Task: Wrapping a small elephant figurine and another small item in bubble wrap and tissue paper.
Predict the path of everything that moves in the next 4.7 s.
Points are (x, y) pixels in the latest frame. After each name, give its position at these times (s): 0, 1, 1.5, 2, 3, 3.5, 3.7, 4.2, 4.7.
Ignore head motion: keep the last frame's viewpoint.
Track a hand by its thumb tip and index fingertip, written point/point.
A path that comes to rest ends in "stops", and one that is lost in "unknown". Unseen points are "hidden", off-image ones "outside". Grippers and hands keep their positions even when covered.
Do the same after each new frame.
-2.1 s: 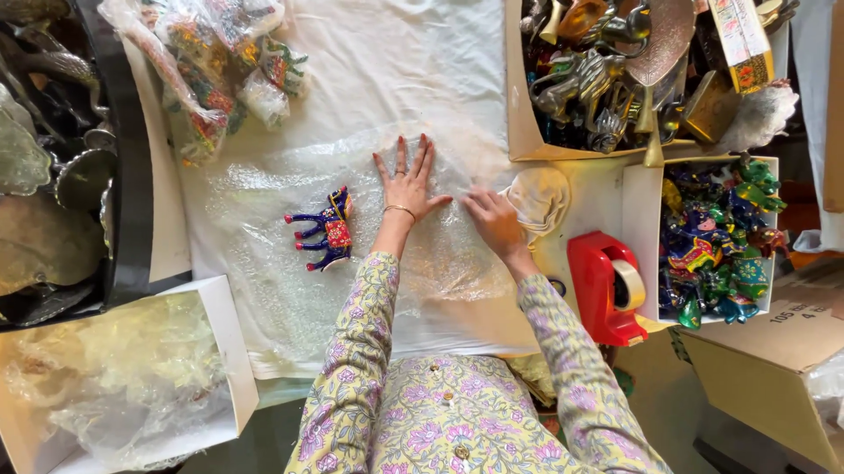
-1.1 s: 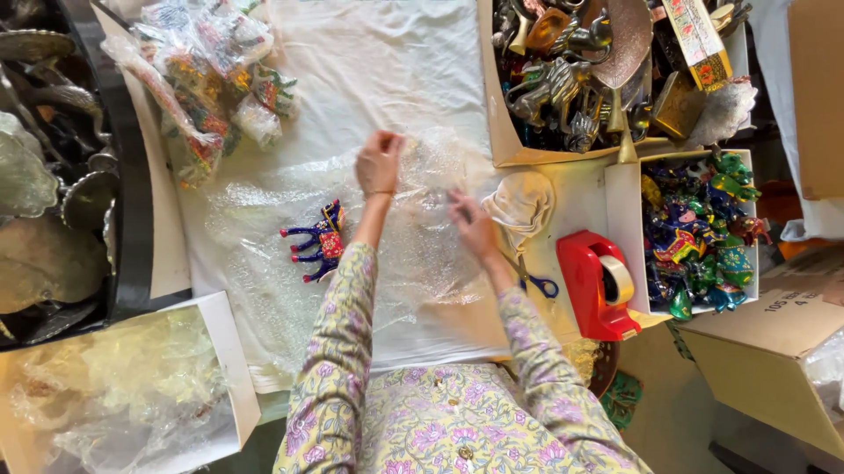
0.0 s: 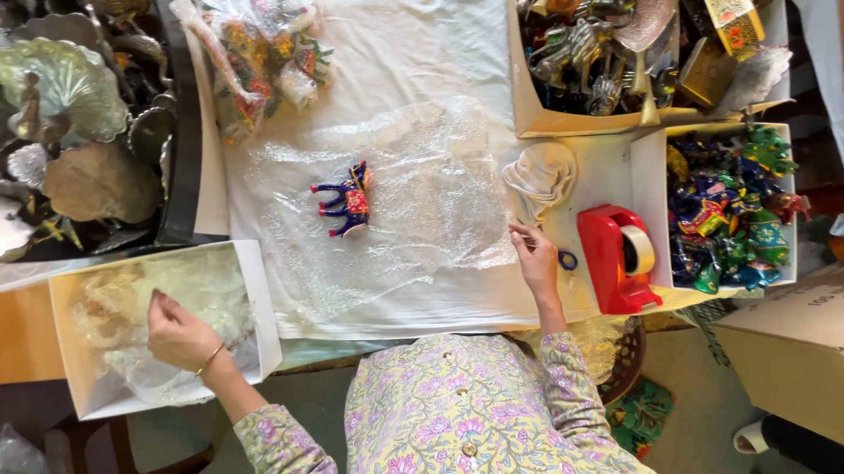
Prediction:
blue-handled scissors: (559, 255) (543, 260) (544, 270) (549, 298) (508, 305) (505, 289) (504, 288) (502, 269) (498, 258)
left hand: (167, 302)/(162, 291) (497, 288)/(495, 254) (500, 284)/(502, 259) (489, 285)/(495, 288) stops
right hand: (514, 233)/(513, 223) (548, 277)/(559, 257) (541, 296)/(565, 276) (544, 316)/(551, 310) (509, 327)/(514, 332) (507, 305)/(509, 315) (506, 304)/(509, 313) (503, 283)/(506, 291) (499, 273)/(502, 280)

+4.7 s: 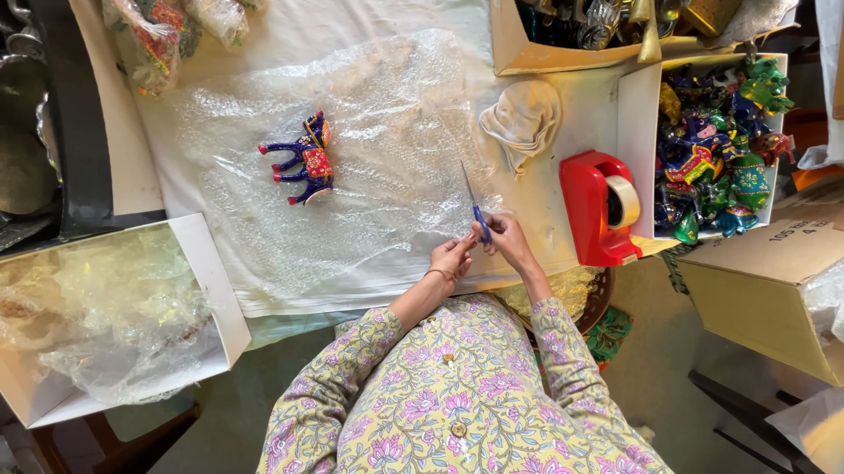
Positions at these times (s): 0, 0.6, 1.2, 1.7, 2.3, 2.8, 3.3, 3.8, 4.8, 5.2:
clear bubble wrap sheet: (338, 169) (334, 167) (332, 166) (336, 167) (330, 163) (327, 165) (325, 162) (325, 161) (291, 151) (291, 151)
blue-handled scissors: (476, 209) (463, 185) (452, 156) (447, 145) (440, 129) (435, 118) (439, 115) (440, 112) (419, 68) (417, 63)
small bubble wrap strip: hidden hidden hidden (466, 119) (468, 109) (459, 93) (460, 87) (462, 85) (469, 80) (468, 76)
left hand: (469, 236)/(471, 242) (473, 234)/(472, 242) (474, 234)/(474, 242) (470, 234)/(471, 242) (491, 157)/(475, 132) (491, 154)/(468, 104) (507, 158)/(471, 107) (517, 157)/(477, 103) (535, 161)/(493, 97) (537, 167)/(495, 101)
right hand: (475, 223)/(478, 230) (460, 202)/(471, 210) (448, 178)/(465, 187) (445, 165)/(468, 178) (459, 170)/(467, 164) (460, 175)/(469, 151) (467, 149)/(470, 125) (479, 135)/(478, 110) (480, 193)/(489, 171) (455, 171)/(465, 156)

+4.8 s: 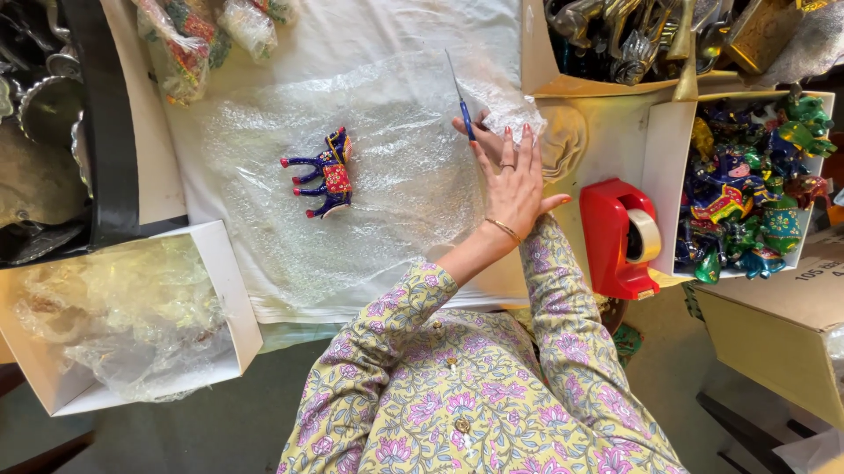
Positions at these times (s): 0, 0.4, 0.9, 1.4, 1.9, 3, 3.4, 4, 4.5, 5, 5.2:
blue and red painted animal figurine: (326, 175) (326, 175) (326, 175) (326, 175) (326, 175) (326, 175) (326, 175) (326, 175) (326, 175) (326, 175) (346, 179)
clear bubble wrap sheet: (346, 178) (346, 178) (346, 178) (346, 178) (346, 178) (346, 178) (344, 167) (356, 167) (351, 176) (369, 182) (371, 181)
blue-handled scissors: (462, 103) (459, 96) (485, 182) (499, 176) stops
small bubble wrap strip: (509, 112) (509, 109) (413, 213) (361, 215) (360, 218) (138, 241) hidden hidden hidden hidden hidden
left hand: (568, 201)/(532, 133) (570, 208)/(534, 138) (386, 195)/(375, 179) (355, 207)/(330, 184) (351, 231)/(349, 211) (156, 213)/(162, 208) (165, 245)/(159, 238) (345, 297)/(340, 259) (366, 257)/(308, 219) (339, 261)/(282, 229) (341, 231)/(286, 199)
right hand: (507, 223)/(518, 202) (482, 198)/(494, 182) (497, 206)/(508, 196) (385, 211)/(374, 194) (377, 222)/(374, 211) (400, 222)/(391, 217) (459, 197)/(454, 191) (474, 220)/(485, 211) (408, 235)/(433, 188) (434, 201)/(441, 192) (366, 182)/(389, 162)

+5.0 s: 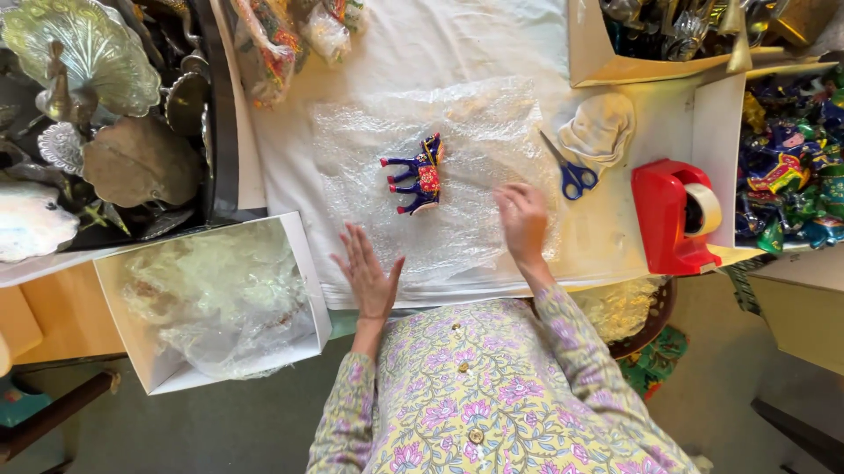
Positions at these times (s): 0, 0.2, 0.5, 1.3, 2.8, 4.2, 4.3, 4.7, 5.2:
blue and red painted animal figurine: (419, 176) (419, 179) (426, 182) (447, 190) (459, 189) stops
clear bubble wrap sheet: (435, 182) (437, 182) (435, 183) (438, 182) (432, 183) (461, 174) (456, 170) (452, 177) (457, 188)
left hand: (408, 258)/(356, 229) (408, 230)/(359, 202) (412, 230)/(356, 200) (415, 231)/(357, 200) (378, 220)/(340, 200) (340, 125)/(330, 112) (331, 129)/(307, 105) (355, 145)/(353, 117) (360, 265)/(362, 239)
right hand: (497, 198)/(503, 189) (432, 182)/(451, 163) (416, 187)/(437, 153) (454, 194)/(442, 166) (535, 191)/(554, 182) (489, 230)/(474, 228) (475, 250)/(477, 239) (504, 239)/(501, 233) (571, 213)/(541, 182)

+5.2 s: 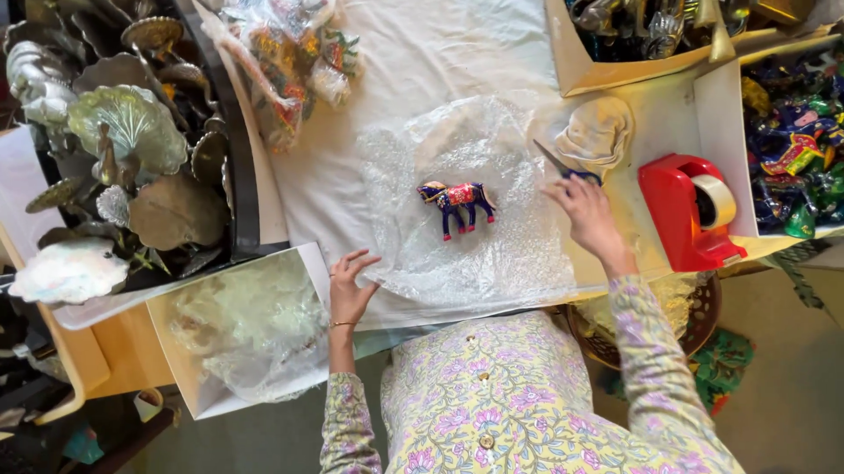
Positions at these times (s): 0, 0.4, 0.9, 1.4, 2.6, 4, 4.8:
clear bubble wrap sheet: (464, 204) (456, 206) (456, 206) (456, 206) (451, 180) (453, 180) (468, 180)
left hand: (379, 284)/(378, 260) (374, 281)/(383, 271) (355, 276)/(385, 240) (387, 284)/(396, 260) (406, 225)/(400, 210) (379, 186)/(351, 165) (449, 150)/(438, 135)
right hand: (579, 215)/(543, 188) (551, 267)/(539, 249) (559, 271)/(524, 244) (558, 287)/(526, 251) (532, 194)/(551, 180) (449, 217)/(465, 174) (440, 222)/(448, 185)

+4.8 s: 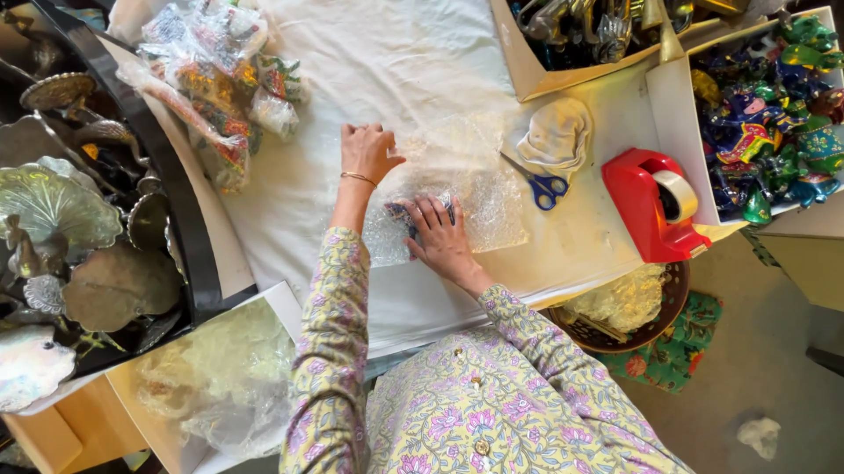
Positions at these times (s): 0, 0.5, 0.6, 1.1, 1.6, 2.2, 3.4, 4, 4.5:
blue and red painted animal figurine: (422, 217) (421, 229) (418, 230) (413, 225) (423, 224) (416, 231) (427, 254) (419, 245) (428, 244)
clear bubble wrap sheet: (429, 191) (430, 216) (429, 217) (418, 221) (421, 222) (419, 226) (428, 249) (423, 241) (416, 242)
left hand: (406, 162)/(392, 147) (406, 205)/(400, 204) (405, 216)/(403, 212) (403, 252)/(410, 235) (403, 270)/(415, 248) (421, 284)/(412, 255) (401, 249)/(409, 232) (374, 231)/(337, 191) (424, 234)/(420, 210)
right hand: (405, 240)/(409, 201) (406, 237)/(412, 204) (409, 241)/(414, 211) (452, 234)/(441, 220) (471, 235)/(462, 226) (434, 262)/(428, 237) (440, 249)/(426, 231) (429, 223)/(425, 217) (447, 225)/(447, 212)

